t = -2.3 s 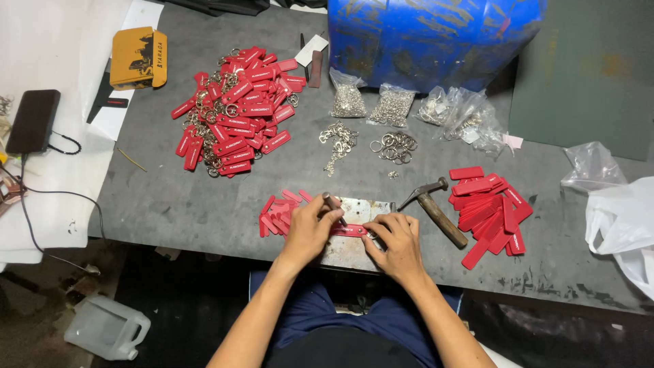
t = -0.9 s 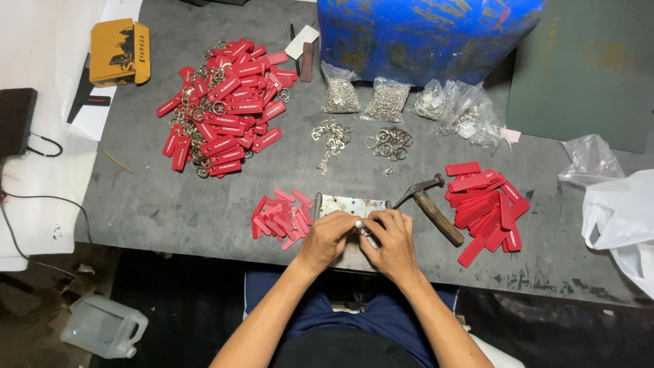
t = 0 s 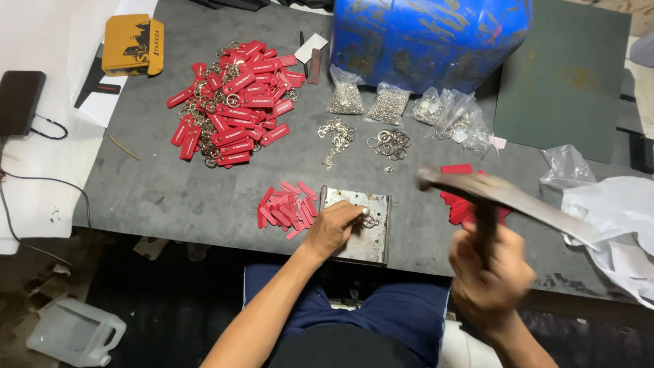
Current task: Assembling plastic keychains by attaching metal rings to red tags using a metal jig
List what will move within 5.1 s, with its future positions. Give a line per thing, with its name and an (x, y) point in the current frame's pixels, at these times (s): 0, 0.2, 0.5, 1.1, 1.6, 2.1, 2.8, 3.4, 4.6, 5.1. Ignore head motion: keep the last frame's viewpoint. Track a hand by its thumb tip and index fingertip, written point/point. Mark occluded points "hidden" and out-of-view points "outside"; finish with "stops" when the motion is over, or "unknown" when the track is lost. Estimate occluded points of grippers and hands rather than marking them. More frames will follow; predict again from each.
hammer with wooden handle: (486, 220) (395, 232) (433, 221) (431, 205) stops
metal punch rod: (365, 213) (360, 213) (364, 214) (354, 203) stops
red tag keychain with ring: (365, 222) (364, 222) (363, 224) (356, 223) (371, 228) (371, 242) (349, 245) (309, 219) hidden hidden
small red strap: hidden hidden hidden hidden hidden hidden hidden hidden (304, 189) (343, 234)
left hand: (346, 220)/(362, 215) (346, 220)/(363, 212) (352, 218)/(363, 214) (353, 206)/(352, 200) (370, 234)/(373, 226) (371, 242)/(375, 243) (353, 232)/(357, 234) (284, 210)/(291, 208) (276, 215)/(281, 210) (337, 233)/(340, 236)
right hand: (457, 245)/(468, 241) (420, 271)/(433, 274) (428, 241)/(436, 239) (366, 229)/(374, 225) (386, 226)/(387, 221) (379, 233)/(375, 231) (397, 218)/(384, 206) (325, 220)/(321, 222) (311, 194)/(312, 193) (349, 235)/(352, 230)

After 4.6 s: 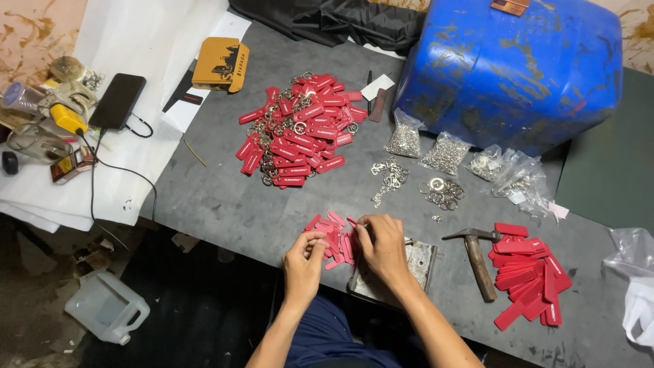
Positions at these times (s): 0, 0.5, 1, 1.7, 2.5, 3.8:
small red strap: (353, 222) (387, 277) (407, 296) (406, 296) (409, 305) (403, 285)
left hand: (323, 243)/(328, 238) (382, 275)/(383, 278) (405, 294)/(406, 297) (393, 290)/(392, 295) (407, 299)/(407, 302) (385, 279)/(388, 273)
right hand: (359, 228)/(360, 228) (392, 279)/(395, 274) (405, 300)/(412, 296) (420, 302)/(415, 303) (415, 306)/(411, 311) (421, 285)/(420, 277)

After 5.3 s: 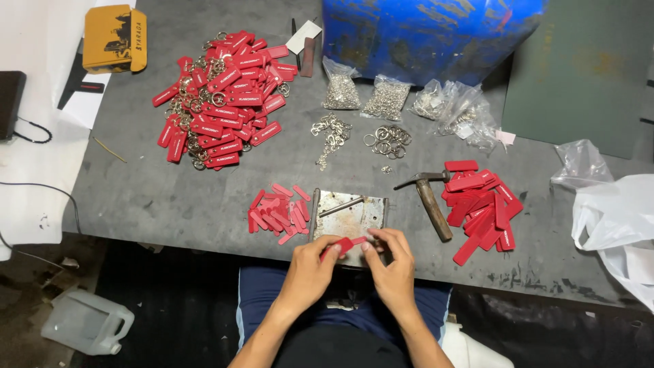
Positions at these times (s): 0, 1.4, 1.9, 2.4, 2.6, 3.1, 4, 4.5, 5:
small red strap: (359, 240) (355, 247) (352, 244) (342, 230) (334, 222) (346, 220) (344, 222) (346, 226) (355, 234)
red plastic tag: (340, 246) (335, 254) (332, 252) (320, 240) (313, 233) (325, 229) (323, 235) (327, 240) (341, 240)
left hand: (338, 247)/(346, 245) (338, 251)/(346, 252) (333, 250)/(343, 249) (321, 238)/(330, 234) (316, 230)/(324, 225) (326, 227)/(334, 225) (327, 232)/(334, 228) (331, 239)/(335, 235) (336, 243)/(341, 228)
right hand: (364, 246)/(364, 234) (354, 248)/(351, 246) (362, 238)/(361, 233) (359, 171)/(357, 169) (347, 160)/(343, 157) (384, 171)/(384, 163) (341, 235)/(338, 232) (340, 239)/(343, 234) (347, 240)/(353, 223)

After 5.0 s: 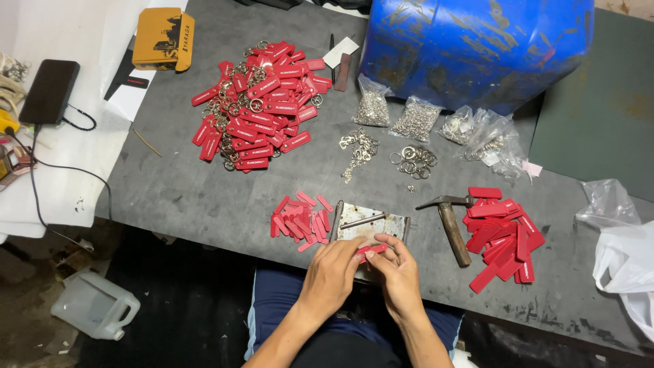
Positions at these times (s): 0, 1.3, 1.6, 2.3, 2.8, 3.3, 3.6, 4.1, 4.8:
small red strap: (377, 248) (361, 219) (355, 215) (350, 215) (342, 215) (343, 215) (357, 222) (365, 233) (374, 238)
red plastic tag: (363, 254) (343, 232) (336, 229) (333, 230) (327, 230) (328, 230) (339, 236) (348, 245) (357, 250)
metal key ring with clasp: hidden hidden hidden hidden hidden (381, 178) (375, 214) (375, 229) (378, 243)
left hand: (359, 256)/(365, 241) (346, 229)/(351, 236) (340, 226)/(345, 234) (336, 229)/(342, 235) (328, 228)/(332, 233) (330, 227)/(335, 233) (342, 233)/(346, 239) (350, 243)/(355, 250) (358, 249)/(362, 257)
right hand: (368, 253)/(374, 238) (408, 181)/(409, 173) (415, 166)/(416, 165) (362, 200)/(357, 202) (361, 152)/(366, 151) (383, 171)/(391, 162) (381, 208)/(382, 201) (382, 225)/(384, 218) (375, 243)/(369, 244)

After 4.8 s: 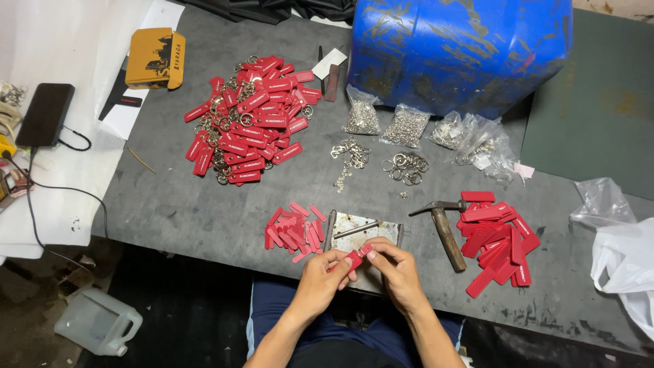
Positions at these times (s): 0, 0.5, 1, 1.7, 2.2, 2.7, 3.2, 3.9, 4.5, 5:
small red strap: (366, 249) (367, 260) (362, 277) (366, 282) (366, 280) (363, 267) stops
red plastic tag: (349, 262) (349, 269) (348, 280) (355, 284) (361, 281) (356, 266) stops
metal key ring with clasp: (371, 254) (373, 260) (376, 274) (386, 281) (386, 280) (377, 267) (376, 268) (380, 269) (381, 264) (379, 263)
left hand: (350, 260)/(354, 269) (355, 266)/(356, 279) (358, 278)/(358, 292) (363, 282)/(358, 296) (362, 277)/(358, 288) (354, 265)/(349, 260) (359, 265)/(350, 264) (358, 267)/(349, 267) (361, 266)/(351, 262) (361, 265)/(351, 261)
right hand: (368, 254)/(362, 255) (374, 260)/(367, 262) (363, 280)/(367, 271) (373, 281)/(372, 281) (375, 275)/(371, 276) (371, 265)/(371, 265) (379, 268)/(377, 264) (369, 270)/(374, 269) (365, 191)/(364, 187) (355, 171)/(357, 171)

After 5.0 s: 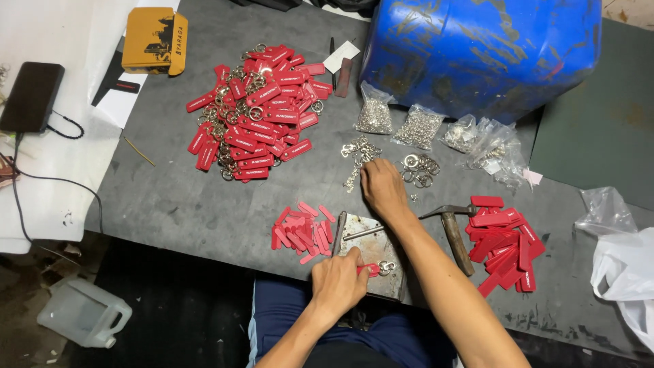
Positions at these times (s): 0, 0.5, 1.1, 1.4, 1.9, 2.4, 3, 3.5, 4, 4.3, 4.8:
metal punch rod: (363, 233) (363, 233) (363, 233) (363, 233) (363, 233) (363, 233) (363, 233) (363, 233) (366, 223) (372, 242) (386, 256)
small red strap: (374, 269) (371, 270) (370, 272) (369, 270) (367, 267) (367, 270) (377, 271) (378, 270) (379, 259) (381, 258) hidden
red plastic tag: (365, 270) (362, 271) (362, 272) (361, 271) (360, 269) (363, 271) (369, 270) (371, 269) (370, 258) (375, 258) hidden
left hand: (368, 269)/(357, 264) (365, 270)/(357, 265) (364, 270)/(356, 266) (364, 272)/(356, 267) (366, 270)/(356, 266) (364, 272)/(358, 270) (371, 279)/(370, 270) (370, 270)/(372, 261) (370, 235)/(368, 230) (381, 251)/(382, 250) (378, 255)/(389, 258)
right hand: (365, 171)/(366, 172) (378, 273)/(377, 271) (376, 272)/(377, 275) (375, 271)/(376, 276) (372, 269)/(376, 270) (373, 270)/(379, 265) (387, 279)/(384, 276) (380, 276)/(382, 265) (382, 266)/(385, 256) stops

